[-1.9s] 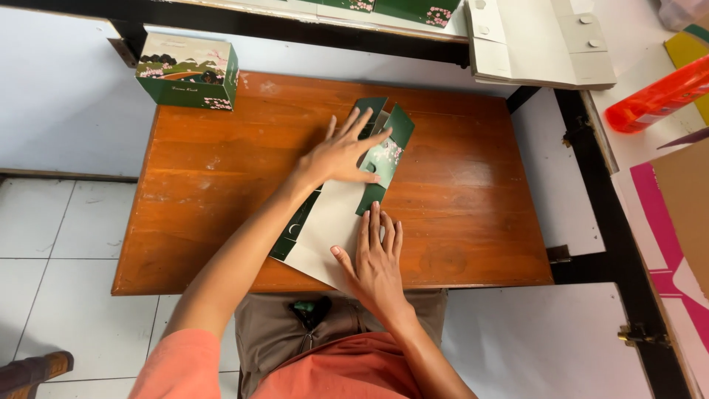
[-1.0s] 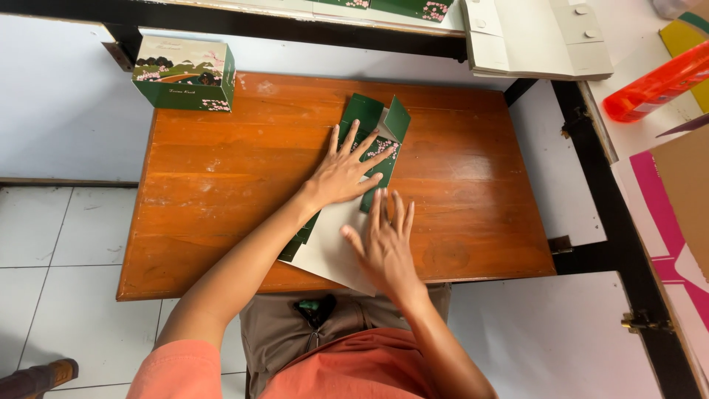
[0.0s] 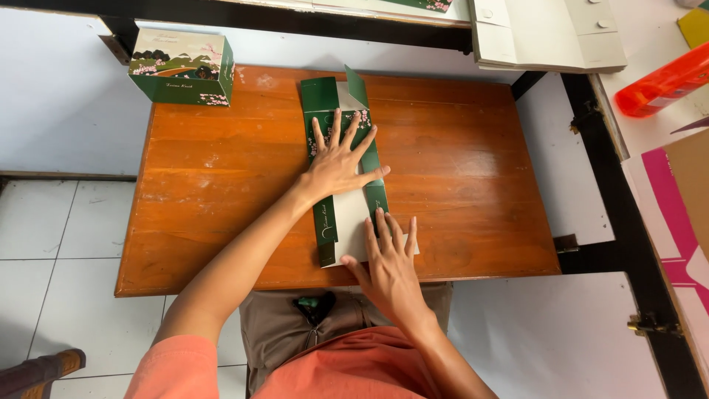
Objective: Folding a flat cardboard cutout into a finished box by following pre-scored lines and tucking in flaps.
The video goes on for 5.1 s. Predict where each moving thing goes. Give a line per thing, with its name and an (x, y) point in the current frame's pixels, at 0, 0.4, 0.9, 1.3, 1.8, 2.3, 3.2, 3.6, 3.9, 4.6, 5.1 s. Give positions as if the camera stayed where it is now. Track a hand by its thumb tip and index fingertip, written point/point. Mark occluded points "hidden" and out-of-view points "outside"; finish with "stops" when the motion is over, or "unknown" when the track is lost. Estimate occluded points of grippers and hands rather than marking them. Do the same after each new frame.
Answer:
green floral cardboard box blank: (347, 177) (346, 178) (348, 179) (346, 179) (347, 177) (347, 179) (348, 155) (346, 161) (338, 141) (327, 132) (327, 132)
left hand: (390, 172)/(375, 132) (383, 191)/(376, 128) (384, 187)/(374, 127) (384, 184)/(376, 130) (384, 185)/(376, 132) (383, 191)/(377, 134) (306, 124)/(305, 112) (295, 151)/(293, 122) (320, 152)/(314, 160) (358, 148)/(354, 142) (362, 150)/(359, 141)
right hand: (341, 256)/(366, 222) (357, 269)/(385, 221) (355, 276)/(387, 219) (404, 258)/(423, 232) (361, 300)/(387, 253) (419, 259)/(409, 246) (390, 145)/(392, 130) (382, 160)/(391, 149) (372, 154)/(387, 144) (372, 140)/(372, 137) (373, 139)/(372, 139)

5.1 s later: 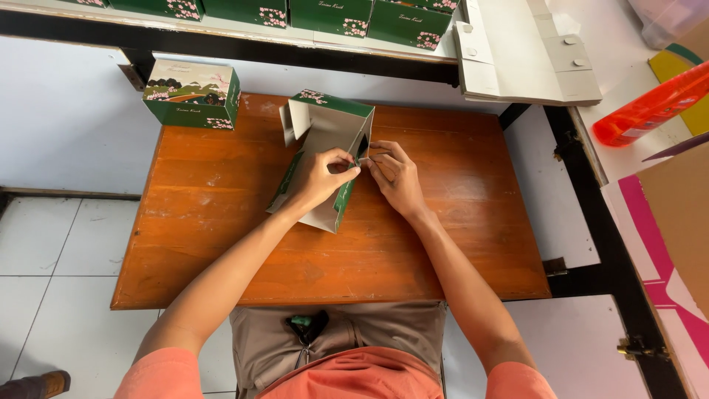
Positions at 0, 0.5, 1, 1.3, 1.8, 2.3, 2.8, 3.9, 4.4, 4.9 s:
green floral cardboard box blank: (326, 155) (326, 157) (325, 158) (325, 158) (325, 158) (324, 157) (324, 158) (319, 157) (343, 175) (317, 127)
left hand: (358, 173)/(356, 164) (355, 169)/(355, 161) (357, 168)/(356, 160) (357, 170)/(356, 160) (358, 169)/(357, 162) (357, 168)/(356, 162) (356, 168)/(354, 157) (352, 167)/(350, 158) (349, 197)/(366, 168) (330, 172)/(342, 135)
right hand: (369, 163)/(367, 163) (369, 161)/(364, 162) (368, 165)/(373, 165) (366, 165)/(372, 167) (367, 165)/(371, 168) (365, 163)/(372, 167) (364, 170)/(366, 169) (358, 174)/(354, 165) (420, 134)/(400, 132) (372, 165)/(371, 135)

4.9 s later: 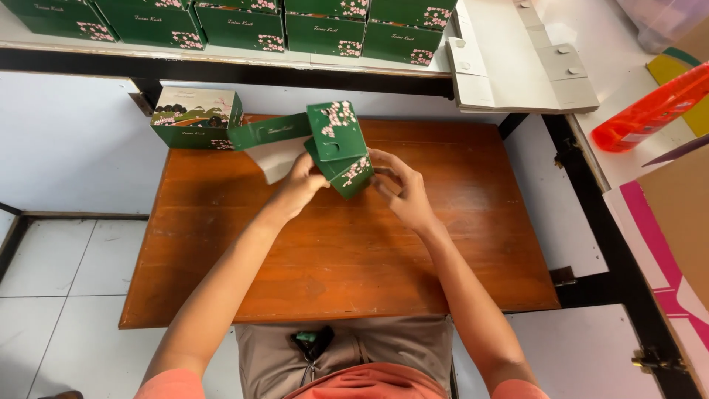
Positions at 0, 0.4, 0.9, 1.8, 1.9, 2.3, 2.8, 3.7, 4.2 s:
green floral cardboard box blank: (316, 146) (315, 147) (298, 152) (305, 163) (307, 165) (307, 167) (312, 173) (378, 175) (366, 202)
left hand: (330, 189)/(340, 152) (305, 137)/(318, 121) (318, 150)/(316, 172) (357, 167)/(339, 149) (361, 166)/(342, 148) (359, 162)/(346, 147) (352, 160)/(353, 152) (330, 188)/(325, 160) (336, 171)/(321, 143)
right hand: (370, 181)/(367, 152) (365, 176)/(360, 139) (343, 194)/(350, 169) (365, 176)/(365, 170) (368, 174)/(365, 172) (370, 172)/(361, 168) (363, 176)/(360, 169) (434, 143)/(402, 157) (398, 143)/(390, 144)

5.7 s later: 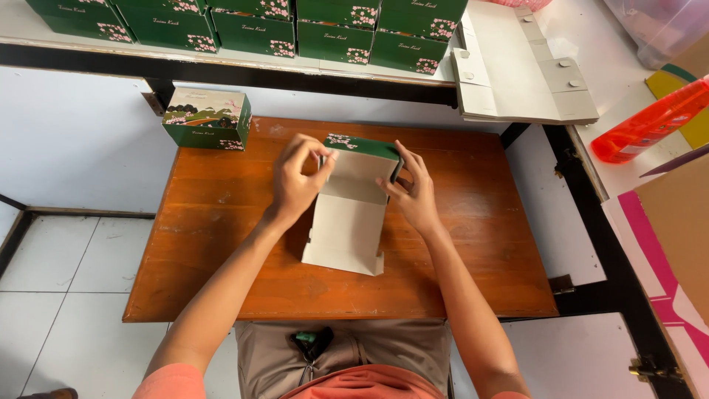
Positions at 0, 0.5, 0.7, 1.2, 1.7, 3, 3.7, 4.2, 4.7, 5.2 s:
green floral cardboard box blank: (351, 199) (335, 197) (336, 200) (335, 202) (336, 201) (332, 196) (318, 173) stops
left hand: (334, 154)/(327, 156) (361, 175)/(360, 166) (359, 174)/(358, 171) (361, 177)/(359, 172) (363, 181)/(360, 176) (366, 173)/(366, 162) (375, 193)/(380, 185) (367, 174)/(367, 181) stops
right hand: (378, 181)/(396, 141) (360, 186)/(385, 153) (368, 178)/(374, 170) (373, 174)/(369, 168) (374, 176)/(369, 171) (363, 188)/(384, 145) (356, 188)/(372, 162) (364, 162)/(375, 166) stops

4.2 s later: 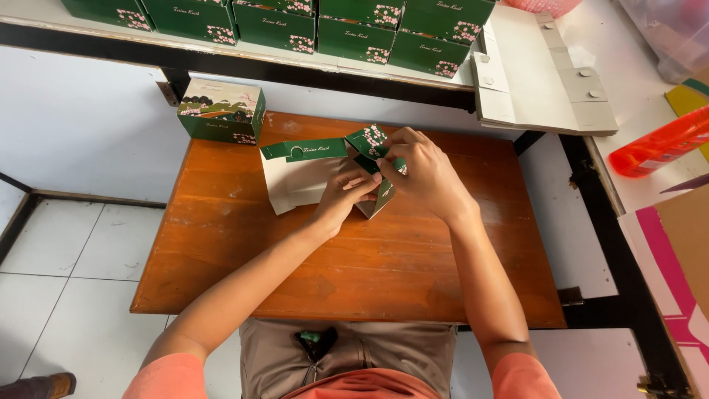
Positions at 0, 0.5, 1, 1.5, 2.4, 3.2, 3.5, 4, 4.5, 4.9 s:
green floral cardboard box blank: (332, 172) (335, 170) (333, 172) (332, 170) (330, 167) (347, 154) (360, 133) (385, 151) (383, 172) (373, 171)
left hand: (381, 178)/(381, 184) (379, 180)/(377, 184) (381, 183)/(379, 181) (381, 184)/(380, 181) (372, 165)/(374, 173) (373, 171)/(372, 163) (369, 172)/(367, 164) (398, 214)/(400, 197) (345, 165)/(342, 113) (336, 168)/(322, 112)
right hand: (381, 166)/(391, 170) (382, 164)/(389, 171) (381, 162)/(388, 168) (384, 171)/(389, 170) (378, 169)/(378, 164) (384, 176)/(378, 171) (428, 143)/(419, 132) (406, 156)/(444, 116) (420, 160)/(435, 116) (411, 168)/(426, 118)

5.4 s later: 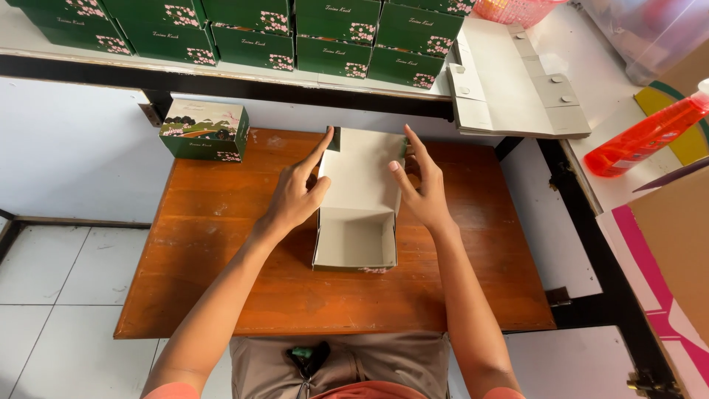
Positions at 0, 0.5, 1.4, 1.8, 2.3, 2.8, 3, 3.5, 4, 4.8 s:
green floral cardboard box blank: (359, 202) (357, 211) (356, 209) (354, 204) (357, 203) (349, 194) (352, 180) (324, 177) (324, 181) (330, 181)
left hand: (317, 181)/(331, 132) (315, 153)/(320, 148) (325, 165)/(329, 142) (331, 165)/(330, 138) (331, 168)/(323, 138) (315, 158)/(316, 130) (326, 160)/(314, 143) (359, 184)/(361, 178) (348, 175)/(346, 173) (354, 179)/(352, 177)
right hand: (397, 164)/(409, 129) (392, 167)/(386, 160) (402, 170)/(399, 149) (406, 176)/(404, 147) (405, 168)/(403, 145) (386, 173)/(393, 146) (387, 166)/(402, 140) (359, 190)/(373, 149) (362, 179)/(362, 174) (366, 176)/(363, 175)

